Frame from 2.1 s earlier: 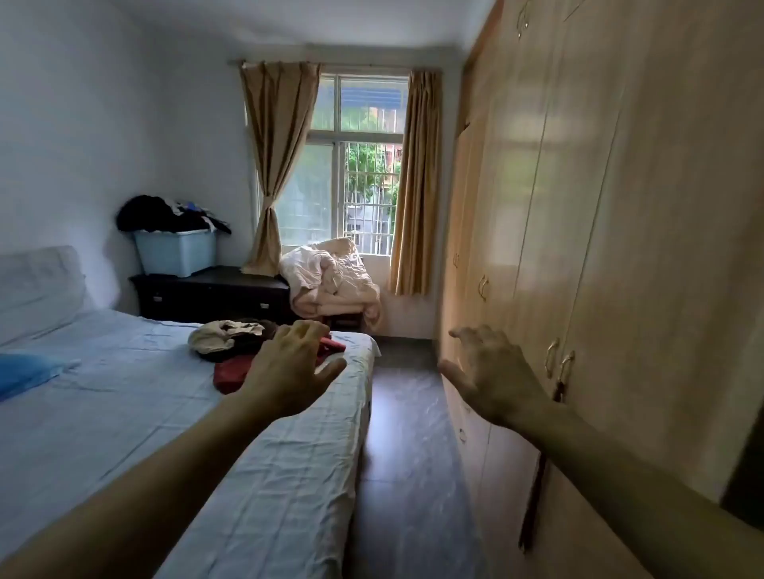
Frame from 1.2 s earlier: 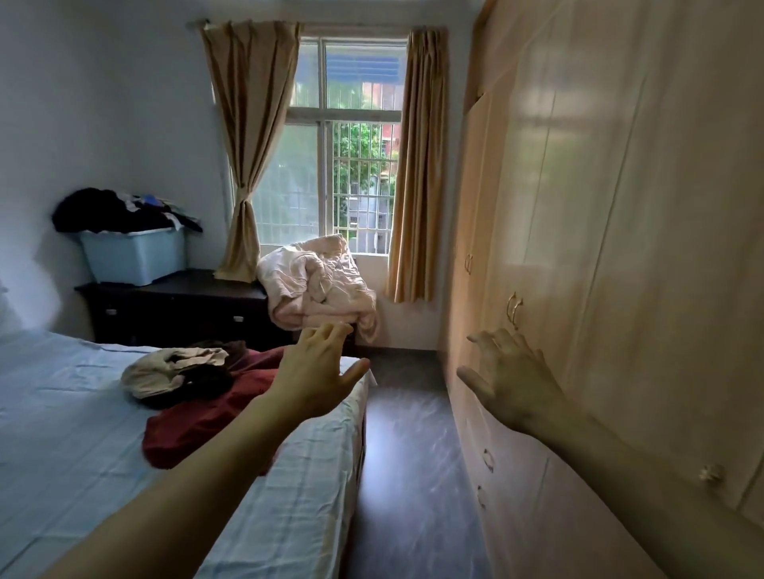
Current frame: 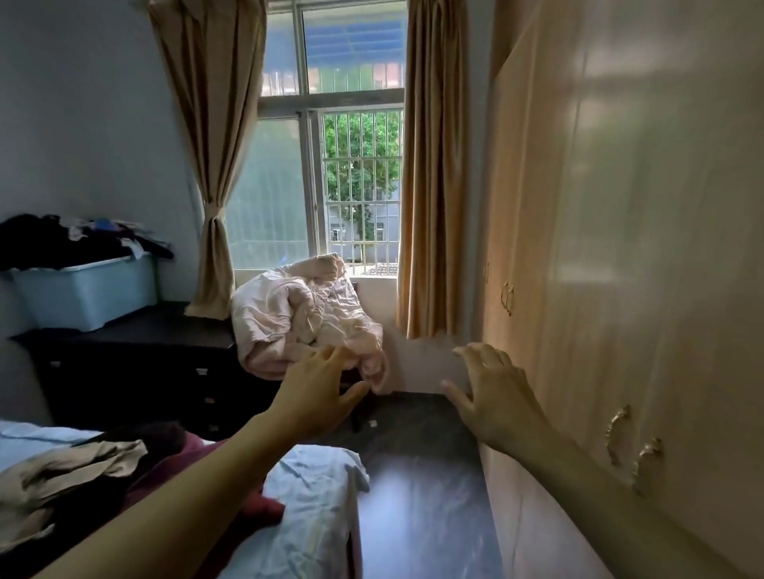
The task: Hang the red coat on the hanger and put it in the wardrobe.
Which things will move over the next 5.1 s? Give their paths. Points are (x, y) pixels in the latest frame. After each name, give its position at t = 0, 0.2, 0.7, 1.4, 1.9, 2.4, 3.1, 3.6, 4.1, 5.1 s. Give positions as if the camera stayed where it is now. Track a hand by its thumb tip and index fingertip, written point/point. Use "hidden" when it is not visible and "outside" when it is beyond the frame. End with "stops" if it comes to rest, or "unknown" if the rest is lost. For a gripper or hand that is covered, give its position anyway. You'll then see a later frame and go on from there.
left hand: (367, 382)/(354, 353) (377, 351)/(366, 331) (380, 310)/(372, 300) (345, 288)/(333, 283) (308, 279)/(297, 277) (273, 285)/(260, 284) (208, 314)/(192, 318) (171, 357)/(155, 366) (161, 378)/(152, 389) (136, 488)/(119, 505)
right hand: (440, 381)/(453, 348) (430, 345)/(439, 320) (411, 302)/(415, 288) (370, 283)/(368, 276) (328, 273)/(324, 267) (287, 274)/(279, 270) (221, 298)/(205, 296) (171, 337)/(151, 340) (119, 366)/(94, 375) (145, 495)/(118, 521)

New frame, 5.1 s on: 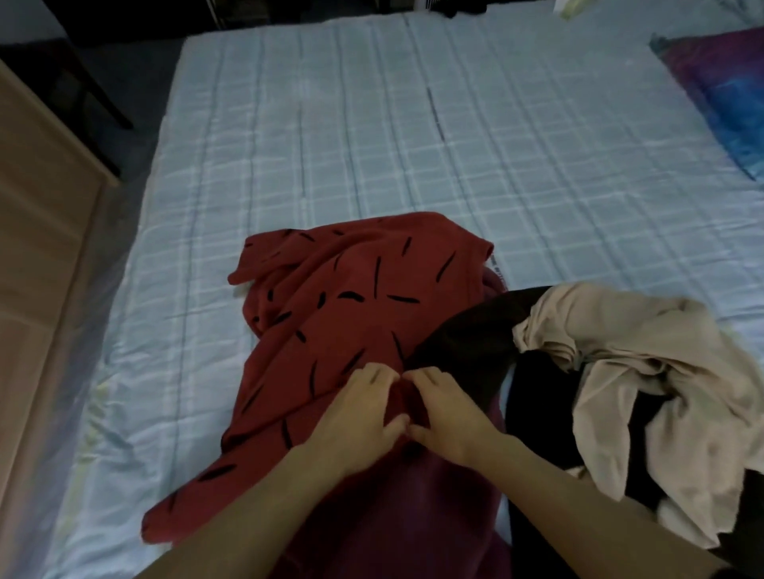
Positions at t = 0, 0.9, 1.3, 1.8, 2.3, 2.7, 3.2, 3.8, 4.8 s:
red coat with black dashes: (340, 328) (356, 323) (342, 313) (278, 331) (245, 335) (257, 337) (257, 316) (264, 315) (255, 325)
orange-red hanger: hidden hidden hidden (405, 229) (370, 241) (346, 190) (297, 145) (288, 172) (290, 187)
left hand: (409, 414)/(403, 375) (382, 407)/(393, 385) (336, 358)/(334, 336) (206, 292)/(198, 287) (136, 304)/(130, 296) (224, 263)/(212, 231) (165, 189)/(181, 186) (145, 206)/(158, 198) (147, 230)/(162, 211)
right hand: (403, 427)/(400, 371) (449, 401)/(461, 334) (406, 381)/(419, 313) (328, 328)/(341, 254) (301, 273)/(291, 273) (282, 218)/(268, 221) (306, 203)/(290, 168) (393, 180)/(374, 187) (320, 221)/(302, 213)

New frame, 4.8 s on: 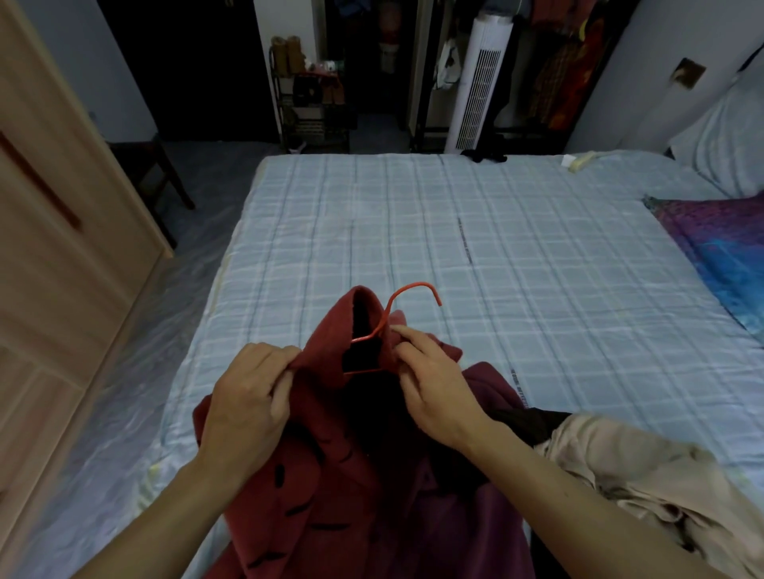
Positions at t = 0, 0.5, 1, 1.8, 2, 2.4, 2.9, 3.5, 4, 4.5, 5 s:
red coat with black dashes: (334, 442) (304, 447) hidden hidden hidden hidden hidden hidden hidden hidden hidden
orange-red hanger: (378, 334) (367, 316) outside hidden hidden hidden hidden hidden hidden hidden hidden
left hand: (284, 369)/(294, 353) (252, 354)/(266, 334) unknown
right hand: (404, 368)/(389, 359) (406, 336)/(393, 330) unknown

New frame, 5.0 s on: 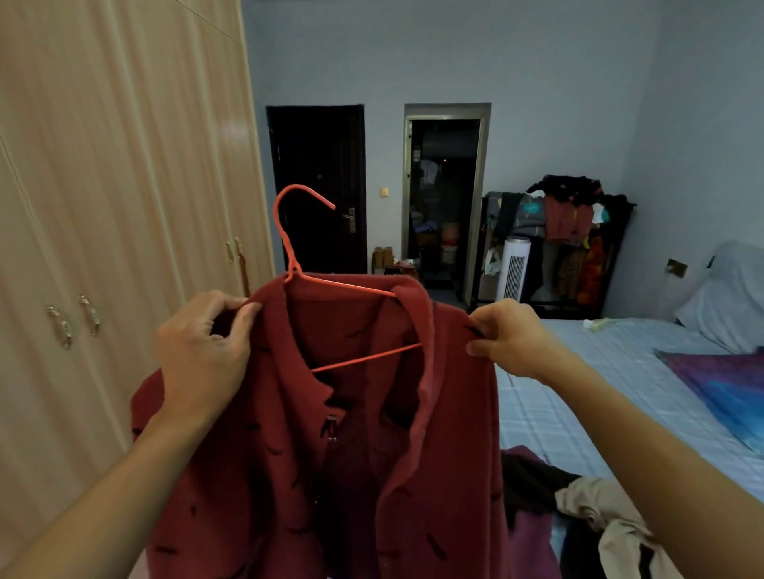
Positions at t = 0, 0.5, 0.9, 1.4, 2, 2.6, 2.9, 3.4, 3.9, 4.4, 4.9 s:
red coat with black dashes: (340, 448) (353, 458) (362, 451) (362, 441) (351, 461) (373, 475) (362, 475) (216, 486) outside outside outside
orange-red hanger: (295, 275) (324, 294) (344, 287) (327, 275) (356, 293) (375, 289) (360, 299) (200, 303) outside outside hidden
left hand: (249, 300)/(247, 305) (274, 315)/(266, 323) (297, 312)/(292, 319) (276, 303)/(273, 309) (307, 322)/(299, 327) (339, 343)/(336, 346) (353, 368)/(337, 345) (180, 359)/(172, 348) outside outside unknown
right hand: (472, 347)/(467, 341) (499, 307)/(480, 298) (425, 335)/(417, 318) (452, 299)/(454, 286) (427, 317)/(422, 319) (402, 325)/(399, 327) (387, 336)/(384, 336) (244, 359)/(246, 332) outside outside outside

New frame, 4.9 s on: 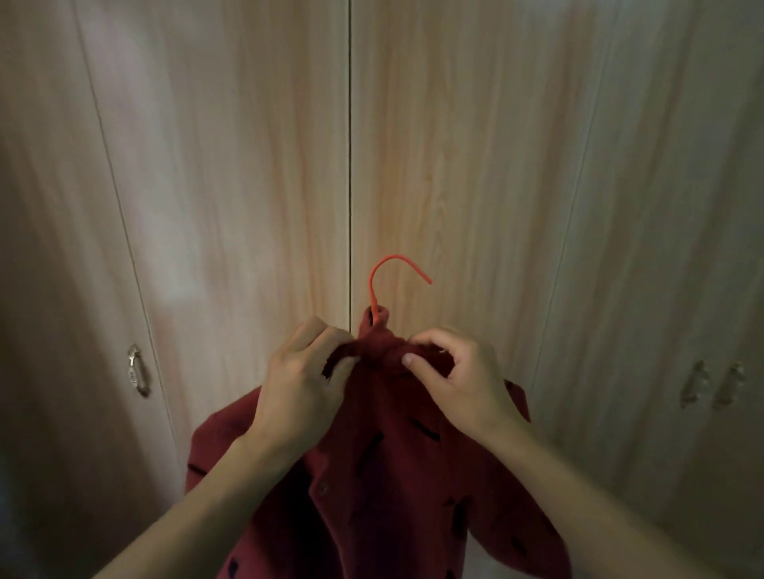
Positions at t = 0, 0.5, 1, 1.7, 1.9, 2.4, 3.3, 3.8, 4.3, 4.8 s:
red coat with black dashes: (370, 472) (253, 422) (255, 421) (243, 453) (244, 471) outside outside outside outside (397, 564)
orange-red hanger: (376, 315) (282, 328) (270, 350) (264, 377) (265, 387) (287, 457) (405, 477) (427, 457) (454, 464) (416, 406)
wooden wardrobe door, right-hinged: (460, 227) (460, 227) (460, 227) (443, 274) (451, 275) (470, 308) (618, 313) (668, 306) (664, 312) (664, 312)
left hand: (353, 356)/(353, 344) (256, 355)/(255, 345) (250, 369)/(250, 363) (241, 396)/(241, 391) (239, 406)/(240, 401) (253, 494)/(255, 484) (370, 520)/(371, 500) (391, 497)/(395, 477) (421, 501)/(421, 483) (393, 446)/(389, 429)
right hand: (405, 356)/(407, 353) (299, 349)/(300, 352) (348, 368)/(358, 355) (341, 394)/(360, 360) (347, 405)/(374, 349) (377, 477)/(416, 400) (587, 569)/(656, 503) (644, 551)/(721, 504) (487, 531)/(488, 504) (447, 452)/(448, 427)

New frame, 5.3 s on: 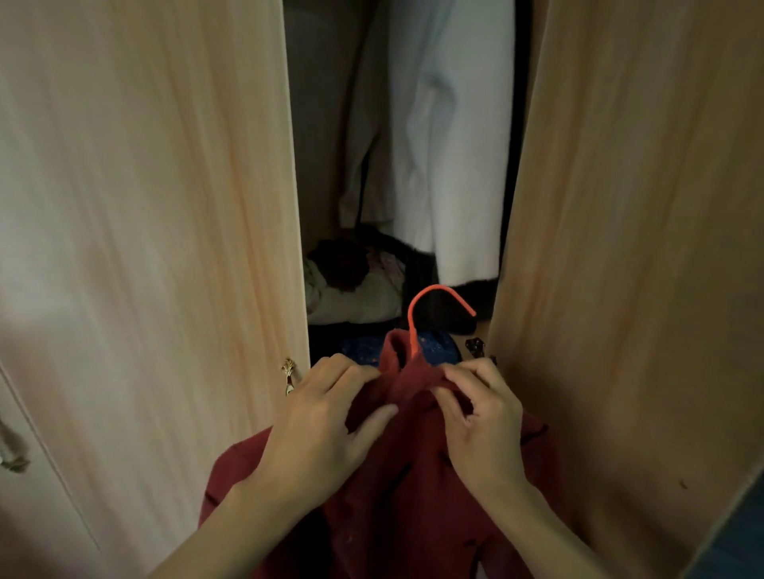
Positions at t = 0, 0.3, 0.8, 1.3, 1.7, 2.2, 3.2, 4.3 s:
red coat with black dashes: (394, 495) (390, 465) (388, 423) (413, 442) (432, 489) outside hidden outside
orange-red hanger: (414, 349) (412, 336) (389, 322) (416, 328) (432, 352) (392, 425) outside (153, 572)
wooden wardrobe door, left-hinged: (149, 239) (149, 239) (149, 239) (144, 194) (160, 218) (51, 222) outside hidden
left hand: (394, 405)/(377, 379) (380, 334)/(370, 326) (308, 323)/(314, 284) (315, 322)/(315, 297) (312, 355)/(309, 328) (251, 442)/(272, 395) unknown
right hand: (437, 384)/(437, 365) (432, 366)/(434, 347) (418, 346)/(416, 329) (440, 353)/(439, 336) (450, 378)/(451, 362) (426, 453)/(427, 429) outside outside

